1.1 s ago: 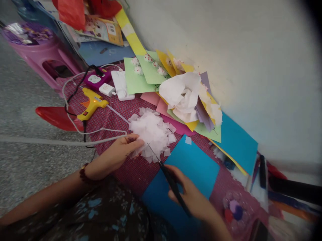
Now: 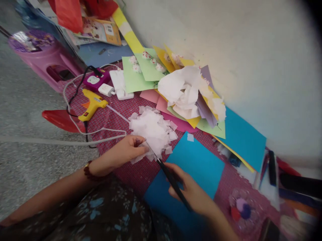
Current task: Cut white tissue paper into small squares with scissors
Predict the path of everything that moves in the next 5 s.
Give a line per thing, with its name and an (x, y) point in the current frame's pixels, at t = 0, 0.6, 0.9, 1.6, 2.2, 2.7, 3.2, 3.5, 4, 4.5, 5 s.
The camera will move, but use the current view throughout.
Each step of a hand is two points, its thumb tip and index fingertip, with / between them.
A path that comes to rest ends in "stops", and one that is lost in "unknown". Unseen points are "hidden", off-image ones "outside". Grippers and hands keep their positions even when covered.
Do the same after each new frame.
black-handled scissors: (168, 173) (165, 170) (166, 169) (172, 167) (163, 168) (163, 167) (172, 166) (186, 171) (204, 179) (197, 174) (200, 176)
narrow white tissue strip: (144, 147) (143, 144) (146, 144) (137, 136) (144, 143) (145, 144) (135, 123) (134, 112) (132, 107) hidden hidden
left hand: (151, 150)/(147, 153) (150, 146)/(145, 149) (152, 148)/(150, 150) (141, 138)/(137, 140) (149, 144)/(144, 149) (149, 144)/(146, 148) (137, 124)/(133, 128) (136, 112)/(133, 116) (133, 105)/(132, 110) (161, 118)/(160, 122) (190, 134)/(186, 136)
right hand: (165, 188)/(161, 165) (164, 187)/(159, 162) (164, 183)/(160, 163) (172, 186)/(167, 161) (162, 183)/(158, 164) (161, 180)/(157, 165) (190, 183)/(164, 170) unknown

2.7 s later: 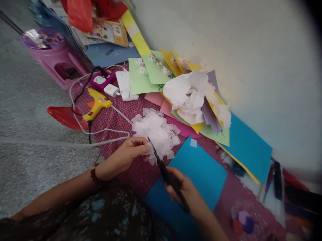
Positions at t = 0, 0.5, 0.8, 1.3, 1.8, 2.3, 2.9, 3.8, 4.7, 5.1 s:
black-handled scissors: (165, 173) (174, 172) (188, 179) (206, 187) (199, 182) (201, 184) stops
narrow white tissue strip: (148, 148) (139, 126) (138, 115) (137, 110) hidden hidden hidden hidden hidden hidden
left hand: (152, 149)/(148, 153) (141, 128)/(137, 131) (140, 115)/(137, 119) (137, 108)/(137, 113) (165, 123)/(164, 126) (193, 140)/(190, 142) (193, 142)/(194, 142) (172, 163)/(171, 160) (155, 142)/(156, 147) (175, 141)/(180, 141)
right hand: (162, 187)/(158, 170) (192, 192)/(165, 176) unknown

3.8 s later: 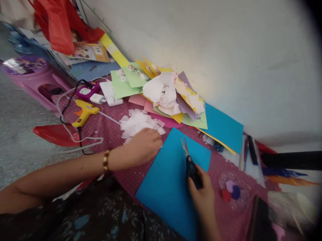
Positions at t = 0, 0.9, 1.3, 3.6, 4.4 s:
black-handled scissors: (190, 165) (191, 166) (190, 166) (197, 167) (195, 164)
white tissue sheet: hidden hidden hidden (172, 87) (208, 105)
left hand: (158, 147)/(157, 146) (143, 136)/(144, 140) (158, 130)/(163, 130) (171, 86)/(168, 89) (196, 91)/(196, 96)
right hand: (190, 177)/(195, 165) (191, 178)/(196, 166) (191, 179)/(195, 167) (196, 179)/(202, 170) (196, 177)/(199, 165)

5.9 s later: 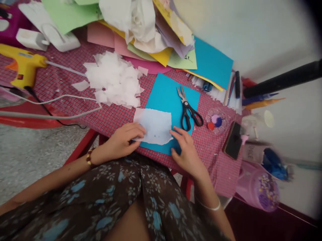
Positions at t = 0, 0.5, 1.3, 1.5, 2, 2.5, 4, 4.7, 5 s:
white tissue sheet: (154, 127) (162, 129) (164, 128) (157, 133) (158, 128) (157, 126) (157, 125) (143, 105) (137, 104)
left hand: (139, 139)/(143, 140) (157, 163)/(166, 152) (149, 135)/(151, 137) (143, 144)/(145, 146) (145, 124)/(147, 117) (145, 117)/(149, 111) (154, 122)/(159, 106) (146, 106)/(147, 104) (142, 108)/(144, 102)
right hand: (174, 148)/(169, 132) (164, 151)/(163, 150) (177, 146)/(174, 149) (170, 151)/(168, 152) (169, 133)/(168, 132) (172, 125)/(170, 119) (175, 127)/(175, 128) (191, 118)/(192, 110) (189, 122)/(193, 112)

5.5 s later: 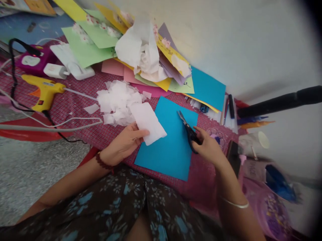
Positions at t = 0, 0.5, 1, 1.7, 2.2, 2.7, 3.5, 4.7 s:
black-handled scissors: (189, 131) (185, 144) (179, 162) (180, 163) (181, 166) (181, 167) (180, 164) (180, 165)
white tissue sheet: (148, 123) (162, 125) (162, 129) (161, 131) (164, 134) (164, 133) (169, 140) (167, 139)
left hand: (153, 132)/(154, 123) (167, 132)/(165, 124) (168, 138)/(166, 129) (169, 139)/(167, 130) (162, 127)/(164, 132) (167, 134)/(167, 130) (171, 143)/(171, 137) (167, 132)/(164, 126)

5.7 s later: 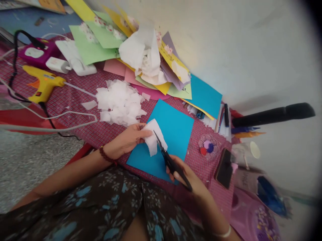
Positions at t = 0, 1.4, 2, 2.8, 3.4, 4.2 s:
black-handled scissors: (168, 159) (167, 154) (166, 152) (167, 151) (165, 150) (164, 149)
left hand: (156, 134)/(155, 131) (154, 139)/(154, 132) (156, 129)/(157, 129) (159, 129)/(158, 129) (155, 127)/(151, 128) (156, 127)/(151, 129)
right hand: (173, 173)/(165, 159) (171, 165)/(165, 153) (171, 163)/(164, 153) (167, 160)/(164, 151) (168, 161)/(162, 150) (165, 158)/(161, 149)

